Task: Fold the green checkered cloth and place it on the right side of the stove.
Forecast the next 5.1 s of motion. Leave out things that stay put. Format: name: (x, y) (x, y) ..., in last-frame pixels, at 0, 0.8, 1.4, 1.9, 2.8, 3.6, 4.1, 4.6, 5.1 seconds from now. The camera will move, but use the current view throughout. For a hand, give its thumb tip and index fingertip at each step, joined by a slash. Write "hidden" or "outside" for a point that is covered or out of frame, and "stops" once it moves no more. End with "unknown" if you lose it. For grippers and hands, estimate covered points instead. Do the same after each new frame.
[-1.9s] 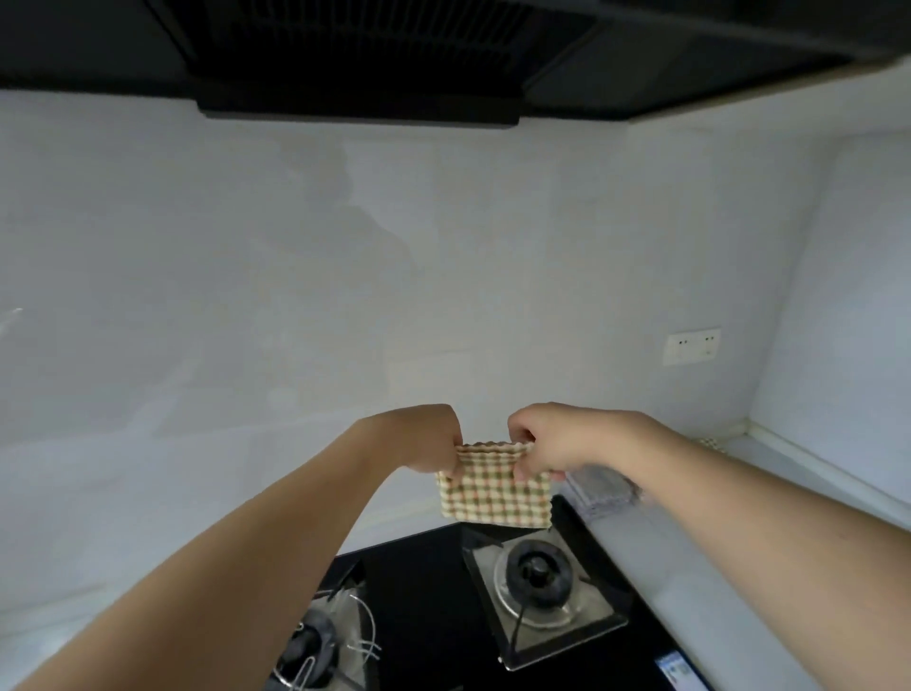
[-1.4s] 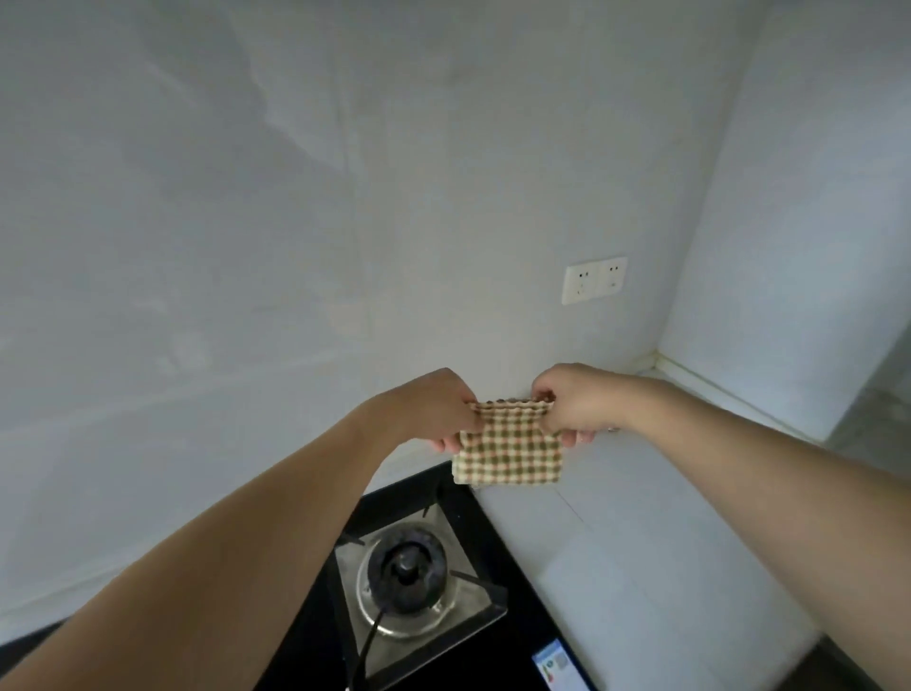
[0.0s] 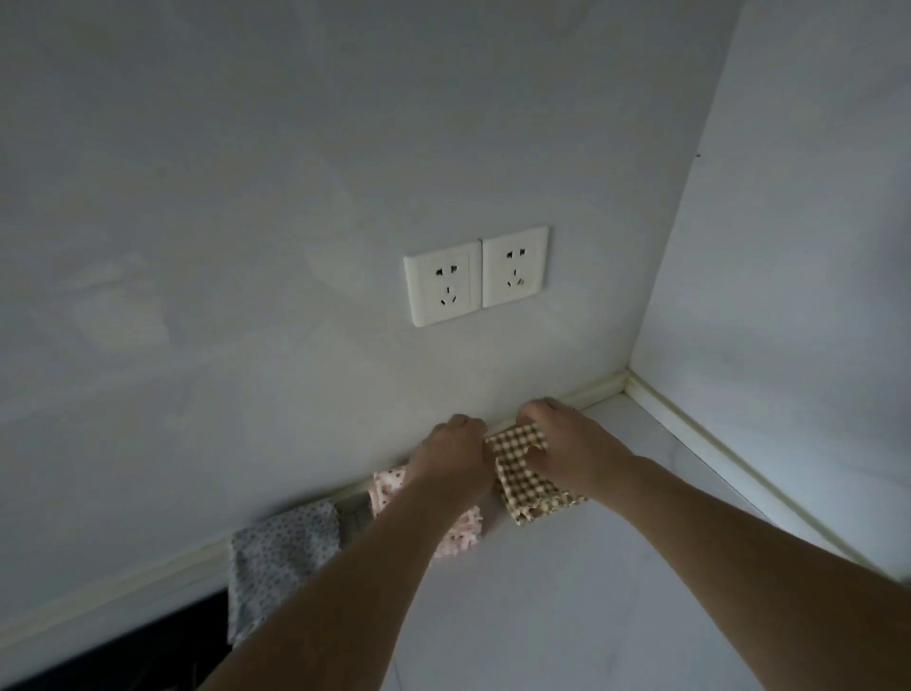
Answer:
left hand: (485, 441)/(483, 433) outside unknown
right hand: (532, 450)/(517, 418) outside unknown

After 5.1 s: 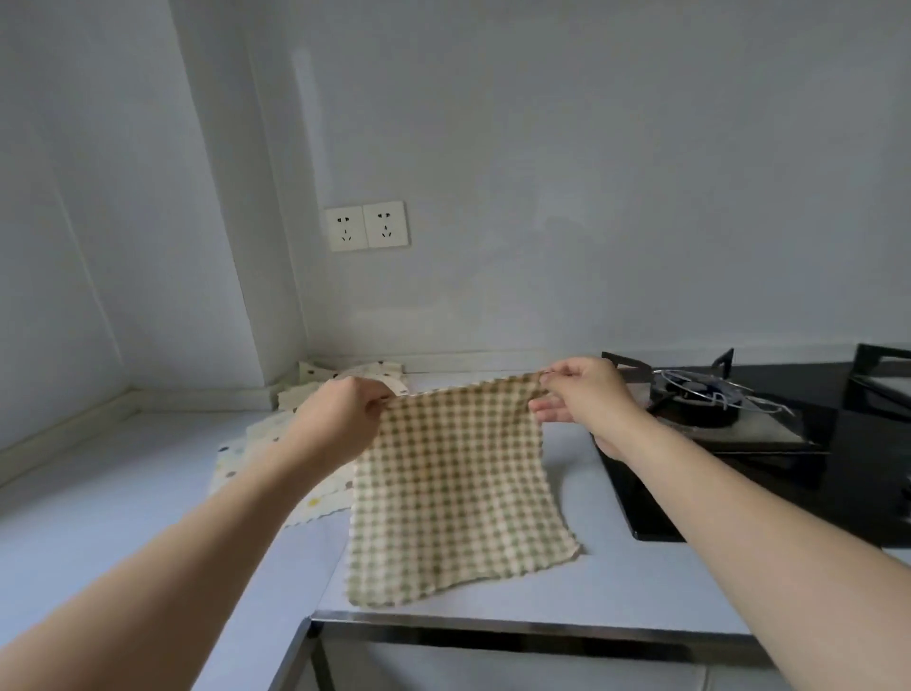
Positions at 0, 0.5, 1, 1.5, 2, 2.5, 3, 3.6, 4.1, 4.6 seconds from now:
green checkered cloth: (455, 492) (453, 515) (458, 518) (456, 523) (449, 525) (445, 513) (444, 514) (443, 517) (448, 518) (462, 504)
left hand: (376, 396)/(393, 397) (381, 569)/(397, 571) (379, 517)/(415, 516) (428, 519)/(434, 489) (405, 590)/(426, 535) (387, 573)/(388, 583) (401, 551)/(419, 525) (395, 580)/(401, 580) (399, 585)/(421, 585) (403, 561)/(421, 560)
right hand: (545, 379)/(542, 379) (567, 516)/(549, 526) (530, 482)/(529, 490) (480, 493)/(486, 472) (490, 483)/(486, 454) (445, 505)/(463, 472) (447, 505)/(463, 470) (450, 504)/(461, 468) (458, 506)/(462, 471) (467, 550)/(457, 536)

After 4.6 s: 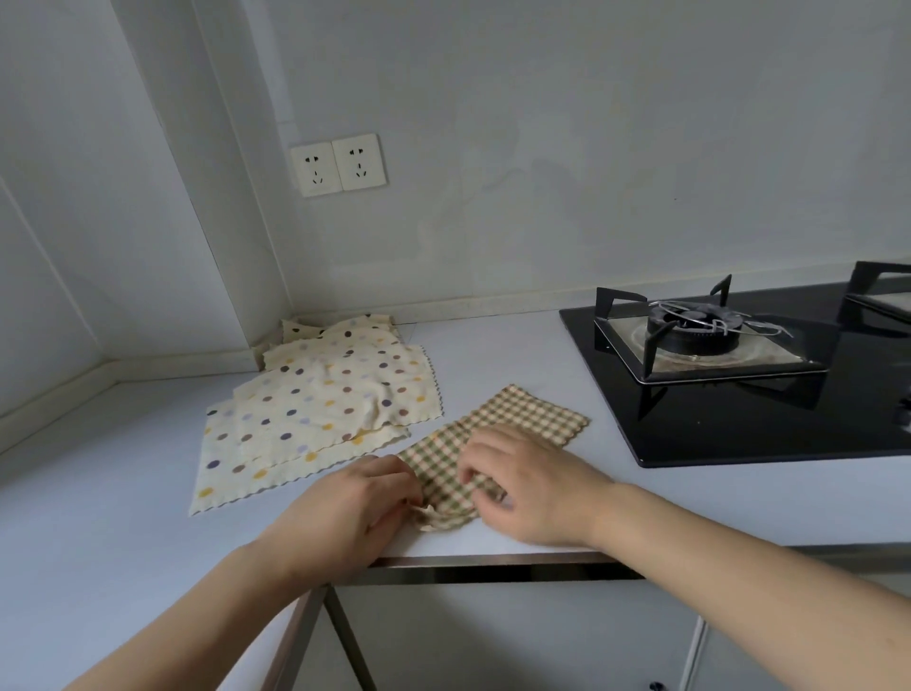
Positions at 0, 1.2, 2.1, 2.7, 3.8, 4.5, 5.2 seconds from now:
green checkered cloth: (463, 447) (484, 431) (487, 458) (489, 439) (501, 447) (497, 451) (478, 448)
left hand: (408, 505)/(426, 502) (425, 431)/(435, 438) (439, 466)/(425, 463) (455, 390)/(459, 404) (452, 406)/(452, 411) (451, 409)/(453, 414) (447, 443)/(448, 449)
right hand: (473, 489)/(461, 477) (456, 470)/(465, 476) (511, 443)/(522, 461) (534, 401)/(551, 418) (528, 421)/(531, 420) (519, 457)/(526, 422) (506, 442)/(502, 408)

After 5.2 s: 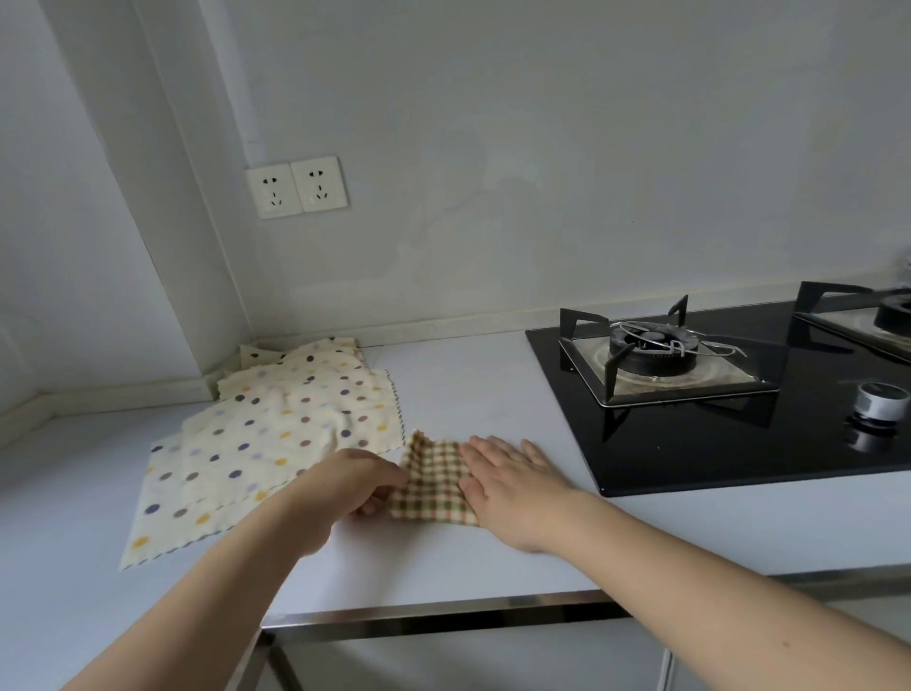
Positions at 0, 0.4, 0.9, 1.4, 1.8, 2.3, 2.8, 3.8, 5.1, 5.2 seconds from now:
green checkered cloth: (438, 482) (437, 483) (438, 482) (443, 484) (449, 492) (452, 491) (510, 351) outside outside outside
left hand: (405, 478)/(407, 483) (396, 483)/(400, 492) (393, 485)/(404, 489) (419, 469)/(437, 451) (426, 442)/(425, 445) (438, 435)/(453, 422) (481, 301)/(472, 295) outside outside outside
right hand: (467, 474)/(464, 437) (466, 475)/(463, 436) (467, 473)/(463, 436) (457, 481)/(460, 437) (471, 444)/(475, 455) (488, 452)/(485, 438) (532, 278)/(528, 277) outside outside outside

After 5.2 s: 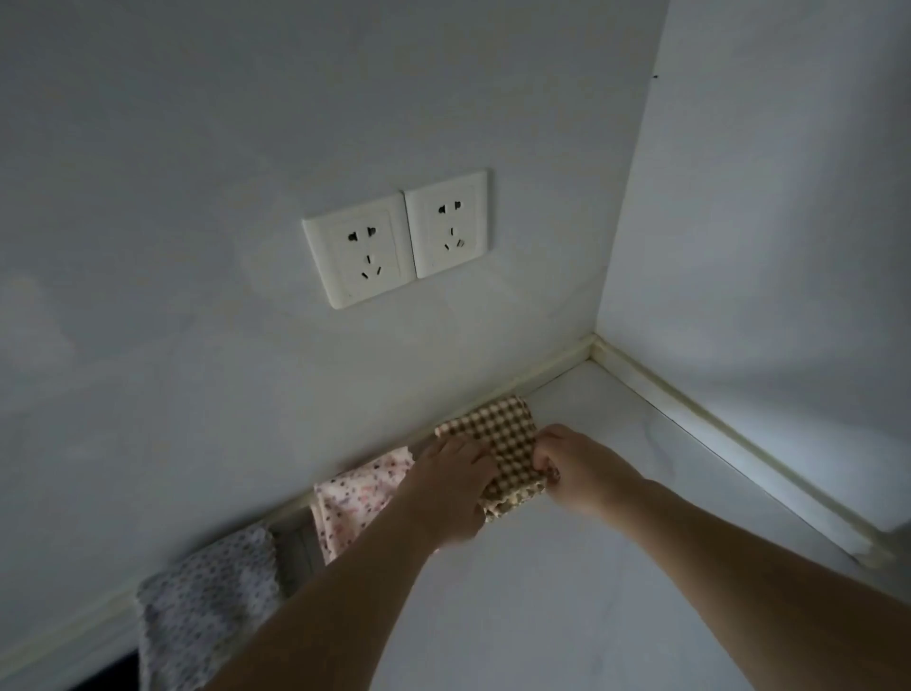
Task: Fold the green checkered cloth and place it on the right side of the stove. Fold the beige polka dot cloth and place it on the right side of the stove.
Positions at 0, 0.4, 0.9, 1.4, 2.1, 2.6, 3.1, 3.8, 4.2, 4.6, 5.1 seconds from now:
green checkered cloth: (501, 447) (499, 446) (518, 431) (518, 431) hidden hidden hidden hidden hidden hidden hidden
left hand: (477, 508)/(488, 474) (477, 467)/(479, 441) (294, 499)/(298, 440) outside unknown
right hand: (546, 476)/(536, 468) (532, 464)/(520, 430) (394, 508)/(392, 450) outside unknown

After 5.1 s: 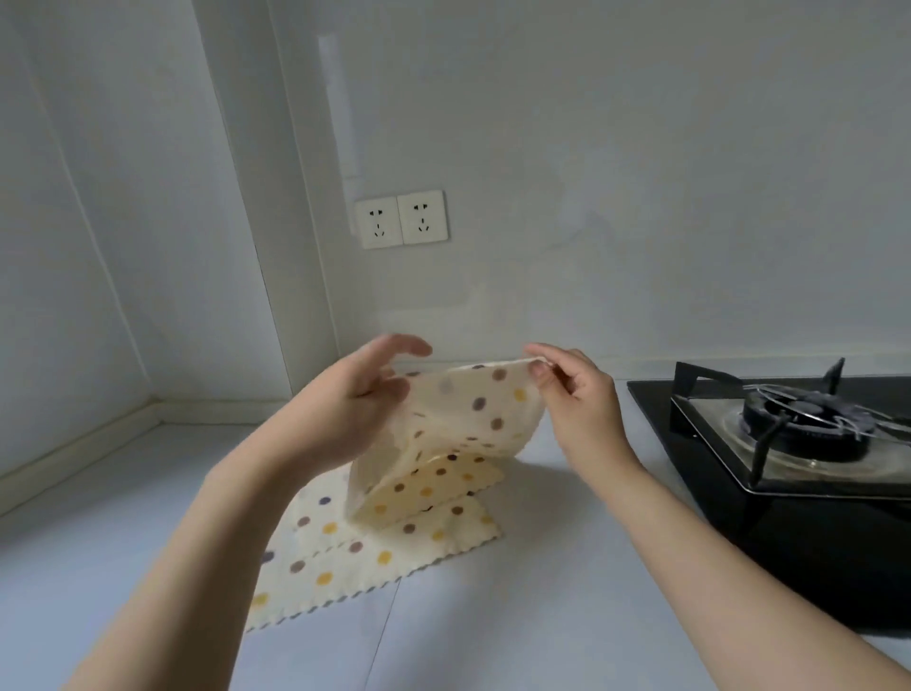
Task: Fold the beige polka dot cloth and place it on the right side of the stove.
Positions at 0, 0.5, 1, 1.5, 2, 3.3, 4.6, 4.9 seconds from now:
beige polka dot cloth: (444, 430) (503, 442) (480, 468) (566, 424) (527, 467) (606, 610) (560, 604) (555, 608)
left hand: (402, 374)/(434, 363) (374, 286)/(445, 280) (556, 61)/(435, 193) (445, 152)/(349, 217) (510, 66)/(433, 152) outside (559, 461)/(557, 462) (568, 470)/(564, 478)
right hand: (534, 361)/(523, 347) (646, 261)/(602, 276) (804, 85)/(664, 240) (784, 45)/(762, 77) (775, 152)/(742, 140) (751, 669)/(728, 661) (644, 620)/(629, 549) (641, 619)/(629, 527)

